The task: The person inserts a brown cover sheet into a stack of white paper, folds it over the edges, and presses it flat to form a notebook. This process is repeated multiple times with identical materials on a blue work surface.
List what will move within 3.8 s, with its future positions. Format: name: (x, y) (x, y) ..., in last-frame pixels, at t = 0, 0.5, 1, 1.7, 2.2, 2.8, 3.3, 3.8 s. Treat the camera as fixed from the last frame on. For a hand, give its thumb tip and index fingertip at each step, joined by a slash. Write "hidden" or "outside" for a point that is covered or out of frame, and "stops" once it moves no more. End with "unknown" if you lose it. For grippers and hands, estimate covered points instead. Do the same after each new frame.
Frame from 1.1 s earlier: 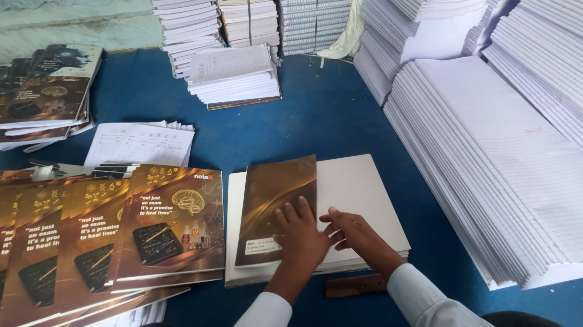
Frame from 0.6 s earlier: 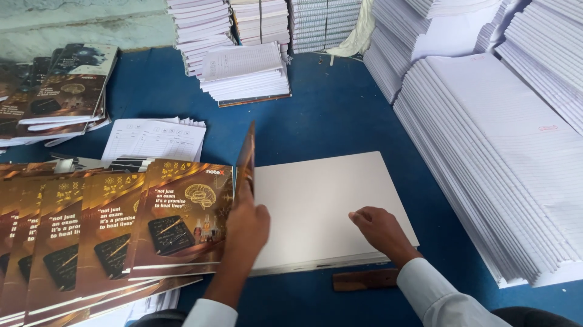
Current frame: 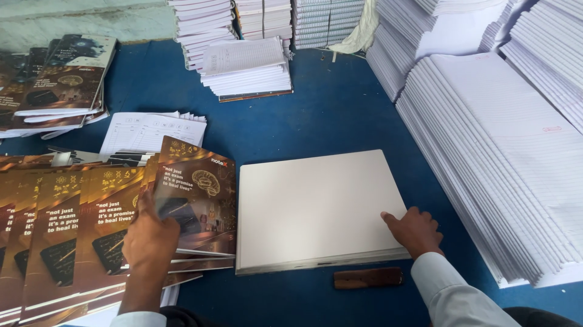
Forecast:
brown cover sheet with white inner side: (318, 208) (319, 205) (320, 199) (326, 194) (307, 192) (288, 191) (284, 198) (282, 201)
left hand: (169, 221)/(142, 190) (179, 210)/(160, 196) (217, 208)/(218, 211) (269, 220)/(264, 214) (276, 222)/(273, 214) (276, 223)/(272, 206) (271, 222)/(272, 207) (273, 220)/(271, 214)
right hand: (383, 215)/(409, 217) (397, 206)/(416, 206) (408, 200)/(408, 197) (407, 178)/(403, 176) (346, 191)/(339, 188) (316, 210)/(333, 172) (307, 221)/(322, 184) (302, 224)/(317, 188)

